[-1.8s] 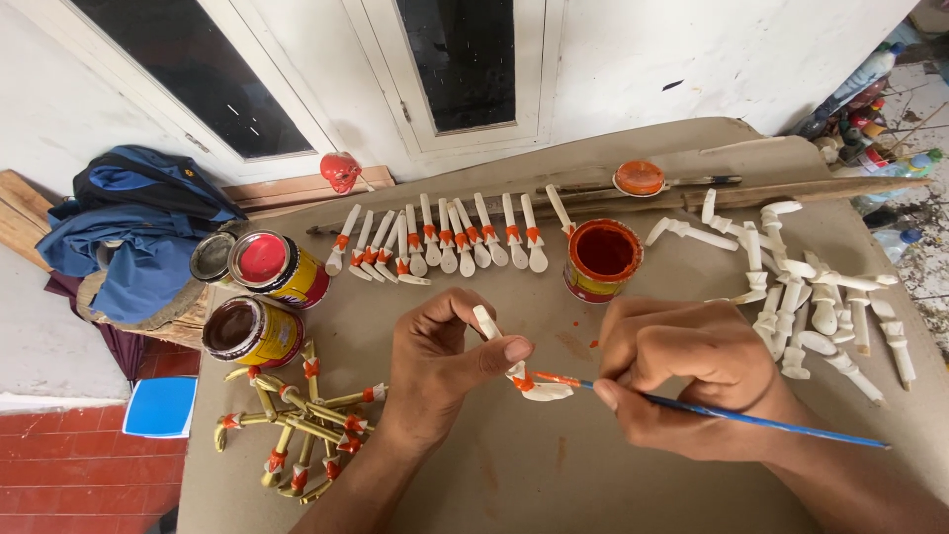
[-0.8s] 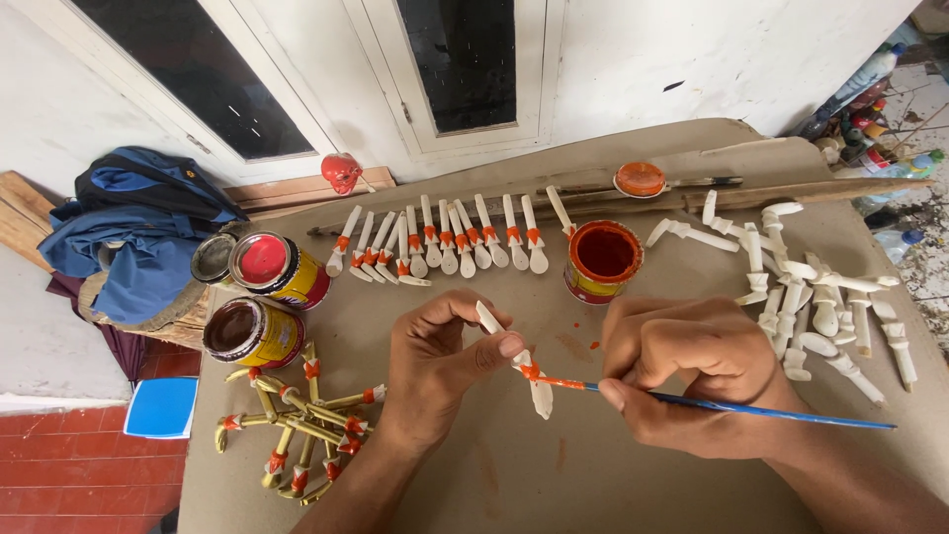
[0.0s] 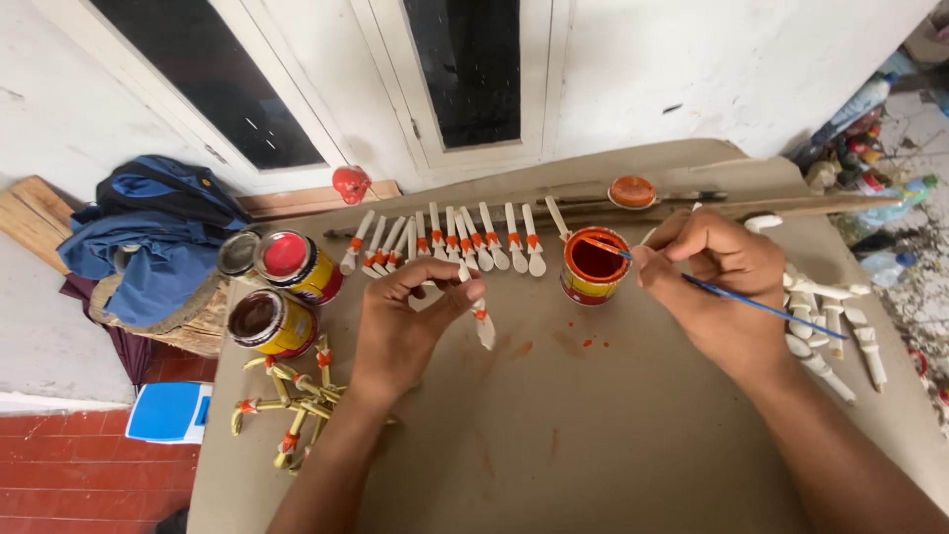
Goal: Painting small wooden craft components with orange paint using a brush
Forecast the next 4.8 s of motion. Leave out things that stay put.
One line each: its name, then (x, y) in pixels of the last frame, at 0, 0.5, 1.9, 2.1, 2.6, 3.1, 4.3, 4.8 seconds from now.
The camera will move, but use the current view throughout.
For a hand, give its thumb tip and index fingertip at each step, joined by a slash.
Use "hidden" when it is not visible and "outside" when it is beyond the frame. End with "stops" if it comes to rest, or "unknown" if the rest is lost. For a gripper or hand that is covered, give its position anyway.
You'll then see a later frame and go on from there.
blue-handled paintbrush: (715, 289) (706, 290) (709, 282) (711, 281) (713, 278) (715, 279) (712, 199) (701, 160)
small carved wooden puppet limb: (477, 306) (427, 223) hidden hidden hidden hidden (326, 255) (326, 255)
left hand: (479, 289)/(468, 284) (445, 238)/(436, 219) (388, 202)/(387, 178) (357, 210)/(362, 189) (362, 217)/(367, 197) (364, 217)/(366, 205) (551, 255)/(551, 241) (598, 292)/(606, 291)
right hand: (638, 255)/(675, 275) (634, 253)/(654, 268) (632, 248)/(651, 260) (635, 247)/(654, 260) (638, 242)/(657, 257) (640, 241)/(659, 255) (651, 179)/(670, 175) (647, 143)/(666, 146)

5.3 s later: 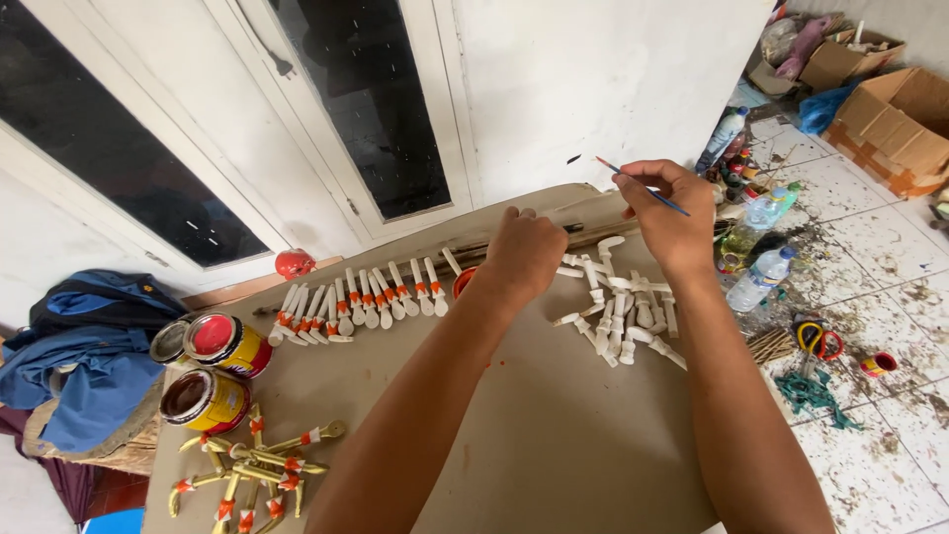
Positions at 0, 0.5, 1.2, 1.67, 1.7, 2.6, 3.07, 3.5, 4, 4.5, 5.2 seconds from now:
blue-handled paintbrush: (645, 187) (639, 182) (592, 242) (623, 248) (626, 250) (603, 260) (647, 236) (654, 232) (661, 230) (673, 223) (659, 248)
small carved wooden puppet limb: (565, 270) (562, 231) (462, 315) (482, 324) (484, 324) (502, 328) stops
left hand: (540, 258)/(546, 258) (547, 247)/(552, 242) (467, 314)/(473, 307) (487, 327)/(484, 326) (488, 327)/(485, 326) (507, 327)/(505, 322) (504, 326)/(502, 321) (503, 324)/(501, 319) (503, 325)/(501, 322) (501, 320)/(499, 319) (496, 319)/(495, 320)
right hand: (623, 181)/(623, 171) (618, 180)/(618, 168) (569, 251)/(571, 244) (610, 252)/(605, 261) (612, 251)/(605, 262) (580, 267)/(587, 275) (639, 224)/(624, 241) (638, 224)/(619, 232) (650, 218)/(631, 230) (673, 206)/(642, 226) (630, 254)/(652, 256)

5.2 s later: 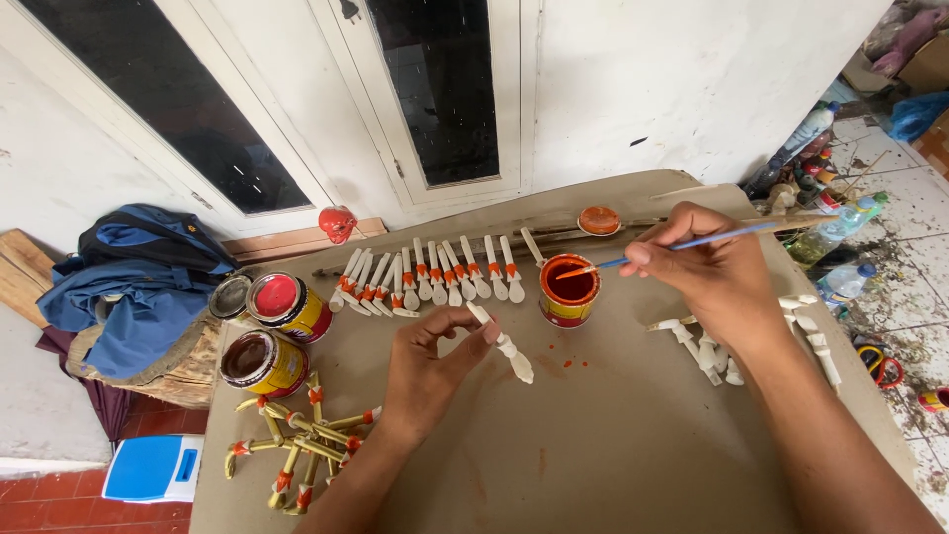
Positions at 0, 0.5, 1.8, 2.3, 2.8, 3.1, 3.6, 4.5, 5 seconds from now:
blue-handled paintbrush: (667, 249) (648, 325) (626, 343) (625, 341) (626, 342) (628, 341) (630, 340) stops
right hand: (636, 256)/(659, 257) (593, 352)/(599, 338) (567, 363)/(584, 362) (568, 360)/(584, 359) (569, 360)/(586, 359) stops

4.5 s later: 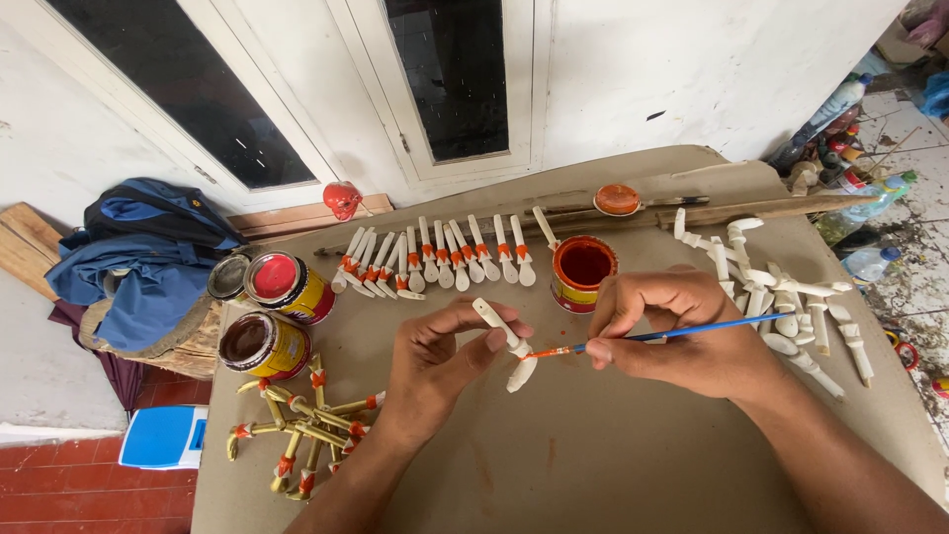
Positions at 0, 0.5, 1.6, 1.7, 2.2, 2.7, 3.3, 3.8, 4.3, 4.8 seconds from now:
blue-handled paintbrush: (660, 334) (664, 335) (670, 332) (683, 329) (659, 350) (643, 372) (641, 367) (645, 365) (649, 360) (657, 357)
small carved wooden puppet limb: (516, 344) (518, 345) (519, 345) (515, 347) (502, 348) (497, 349) (499, 347) (502, 348) (504, 349) (507, 353)
left hand: (509, 338)/(517, 320) (510, 339)/(519, 322) (515, 338)/(520, 323) (517, 337)/(516, 326) (514, 340)/(490, 328) (519, 339)/(485, 333) (515, 334)/(488, 330) (516, 336)/(491, 331) (514, 334)/(497, 331) (511, 336)/(500, 328)
right hand: (589, 354)/(608, 355) (592, 353)/(612, 354) (597, 349)/(607, 348) (604, 349)/(623, 348) (594, 385)/(604, 368) (565, 382)/(587, 379) (568, 373)/(589, 375) (570, 373)/(592, 372) (572, 371)/(601, 369) (578, 363)/(603, 366)

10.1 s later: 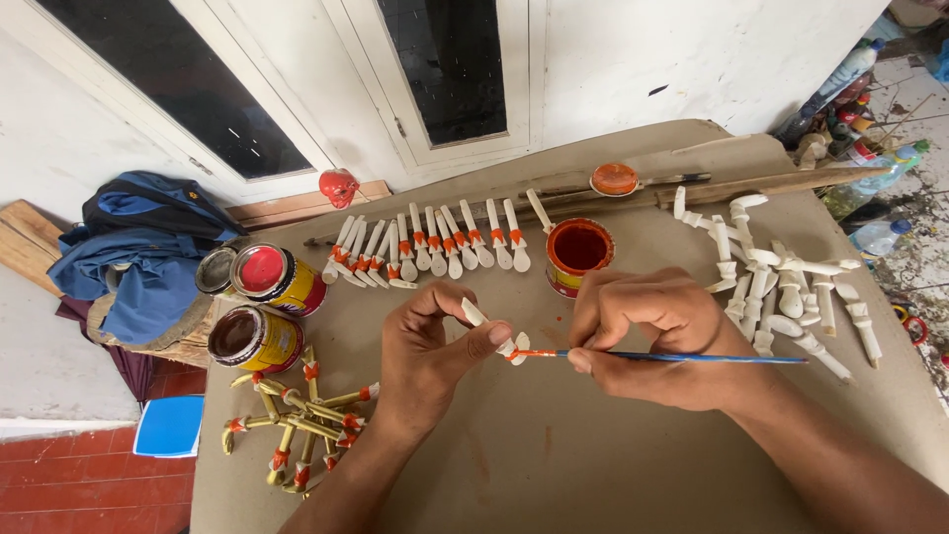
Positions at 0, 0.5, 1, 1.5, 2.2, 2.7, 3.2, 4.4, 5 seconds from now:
blue-handled paintbrush: (663, 356) (657, 363) (657, 354) (656, 358) (664, 349) (672, 343) (672, 339) (672, 341) (679, 329)
left hand: (507, 326)/(476, 328) (511, 330)/(475, 330) (507, 329)/(471, 328) (511, 331)/(474, 330) (507, 334)/(480, 330) (509, 335)/(485, 331) (509, 333)/(490, 330) (507, 332)/(505, 316) (506, 331)/(507, 311)
right hand: (569, 357)/(598, 363) (566, 361)/(589, 369) (570, 355)/(595, 363) (570, 364)/(590, 368) (576, 358)/(599, 362) (583, 347)/(605, 354) (581, 345)/(604, 351) (581, 346)/(607, 356) (593, 334)/(612, 345)

